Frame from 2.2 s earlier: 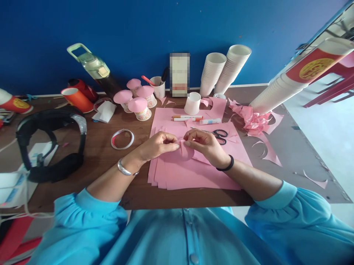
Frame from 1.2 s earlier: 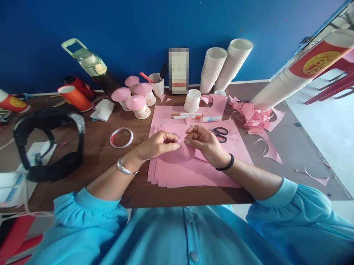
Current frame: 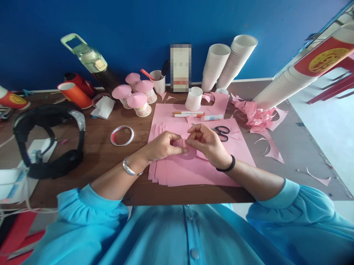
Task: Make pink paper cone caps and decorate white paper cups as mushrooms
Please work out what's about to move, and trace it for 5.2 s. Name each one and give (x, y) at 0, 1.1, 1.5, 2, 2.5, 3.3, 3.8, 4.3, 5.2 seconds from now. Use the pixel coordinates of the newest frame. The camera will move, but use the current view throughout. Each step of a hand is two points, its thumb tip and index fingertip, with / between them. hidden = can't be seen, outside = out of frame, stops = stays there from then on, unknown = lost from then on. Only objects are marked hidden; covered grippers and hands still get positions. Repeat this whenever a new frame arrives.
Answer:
pink paper cone cap: (187, 147) (186, 146) (185, 151) (183, 143) (180, 146) (180, 144) (177, 140) (178, 139) (182, 144)
left hand: (191, 154)/(178, 151) (188, 149)/(182, 149) (188, 152)/(184, 151) (180, 140)/(178, 140) (177, 141)/(175, 142) (178, 139)/(179, 139) (174, 137)/(174, 132) (174, 136)/(173, 133) (180, 143)/(180, 143)
right hand: (184, 140)/(189, 134) (186, 138)/(190, 132) (186, 139)/(189, 131) (193, 131)/(194, 127) (186, 144)/(184, 129) (188, 138)/(186, 126) (191, 132)/(186, 132) (192, 131)/(189, 142) (182, 152)/(182, 150)

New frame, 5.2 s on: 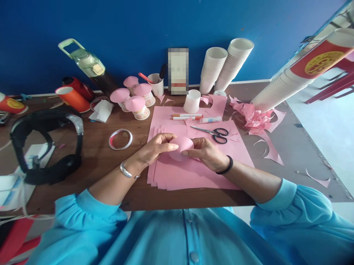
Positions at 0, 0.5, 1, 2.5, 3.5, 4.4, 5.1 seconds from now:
left hand: (179, 147)/(179, 146) (178, 146)/(179, 145) (175, 139)/(176, 139) (184, 145)/(173, 151) (187, 148)/(173, 151) (181, 140)/(169, 145) (182, 141)/(171, 147)
right hand: (181, 156)/(181, 153) (183, 149)/(184, 151) (187, 139)/(189, 146) (180, 153)/(190, 156) (179, 158)/(184, 157) (185, 141)/(192, 151) (185, 141)/(194, 152)

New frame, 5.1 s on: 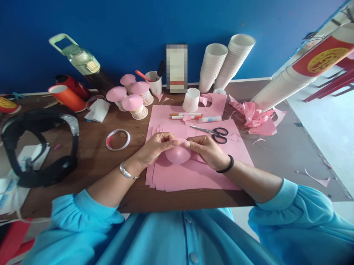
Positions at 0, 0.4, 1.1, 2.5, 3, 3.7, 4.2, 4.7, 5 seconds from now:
pink paper cone cap: (178, 151) (179, 146) (174, 146) (173, 135) (173, 135) (174, 134) (175, 135) (174, 134) (174, 131)
left hand: (181, 141)/(169, 147) (177, 135)/(172, 144) (175, 135)/(172, 140) (171, 130)/(171, 133) (173, 133)/(177, 130) (172, 131)/(177, 131) (173, 134)/(176, 134) (169, 127)/(172, 132) (165, 124)/(169, 129)
right hand: (184, 142)/(193, 152) (190, 131)/(192, 148) (186, 118)/(185, 122) (179, 132)/(180, 138) (179, 132)/(185, 140) (180, 131)/(184, 139) (182, 130)/(185, 138) (181, 130)/(185, 137) (184, 125)/(188, 135)

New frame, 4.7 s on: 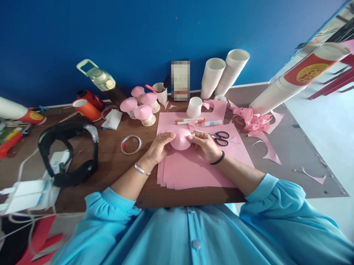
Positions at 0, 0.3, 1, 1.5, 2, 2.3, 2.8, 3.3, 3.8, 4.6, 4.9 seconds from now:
pink paper cone cap: (181, 139) (181, 137) (180, 132) (178, 134) (178, 139) (179, 138) (177, 136) (174, 131) (174, 132) (170, 126) (172, 130)
black-handled scissors: (216, 136) (216, 136) (216, 136) (216, 136) (216, 136) (216, 136) (216, 136) (210, 135) (215, 136) (205, 136) (187, 144)
left hand: (176, 134)/(179, 138) (174, 132)/(176, 135) (168, 128)/(172, 135) (172, 133)/(168, 138) (169, 130)/(169, 137) (171, 133)/(177, 136) (172, 132)/(176, 132) (167, 130)/(166, 131) (170, 131)/(169, 131) (163, 127)/(161, 128) (167, 130)/(166, 131)
right hand: (187, 136)/(191, 142) (190, 132)/(193, 140) (189, 135)/(190, 139) (188, 135)/(189, 140) (187, 137)/(190, 142) (188, 137)/(190, 142) (190, 133)/(190, 139) (205, 136)/(203, 138) (225, 139)/(221, 138) (200, 147)/(202, 136) (181, 152)/(182, 144)

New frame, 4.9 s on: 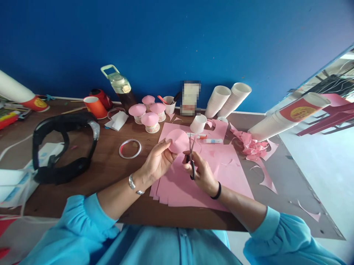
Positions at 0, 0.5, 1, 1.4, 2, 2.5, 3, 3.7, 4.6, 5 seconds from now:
left hand: (172, 139)/(171, 140) (176, 143)/(176, 141) (176, 143)/(178, 141) (176, 144)/(177, 142) (175, 143)/(173, 144) (175, 143)/(171, 145) (175, 144)/(171, 146) (173, 142)/(170, 142) (172, 142)/(171, 140) (171, 141)/(170, 139)
right hand: (183, 163)/(183, 156) (187, 165)/(185, 159) (186, 164)/(186, 161) (188, 164)/(186, 162) (188, 164)/(187, 164) (189, 163)/(187, 164) (190, 164)/(187, 165) (189, 165)/(187, 167) (190, 165)/(188, 169) (190, 166)/(188, 171)

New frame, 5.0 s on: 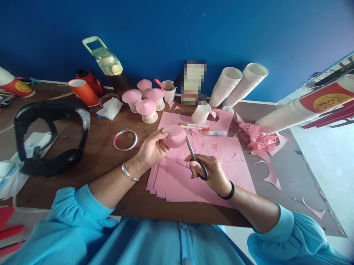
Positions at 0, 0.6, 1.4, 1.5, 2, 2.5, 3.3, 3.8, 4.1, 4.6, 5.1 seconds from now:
pink paper cone cap: (174, 136) (174, 143) (174, 144) (174, 144) (174, 143) (174, 141) (174, 143) (173, 142) (172, 144) stops
left hand: (169, 133)/(168, 130) (168, 138)/(167, 131) (172, 140)/(171, 137) (172, 140)/(171, 137) (171, 139)/(171, 135) stops

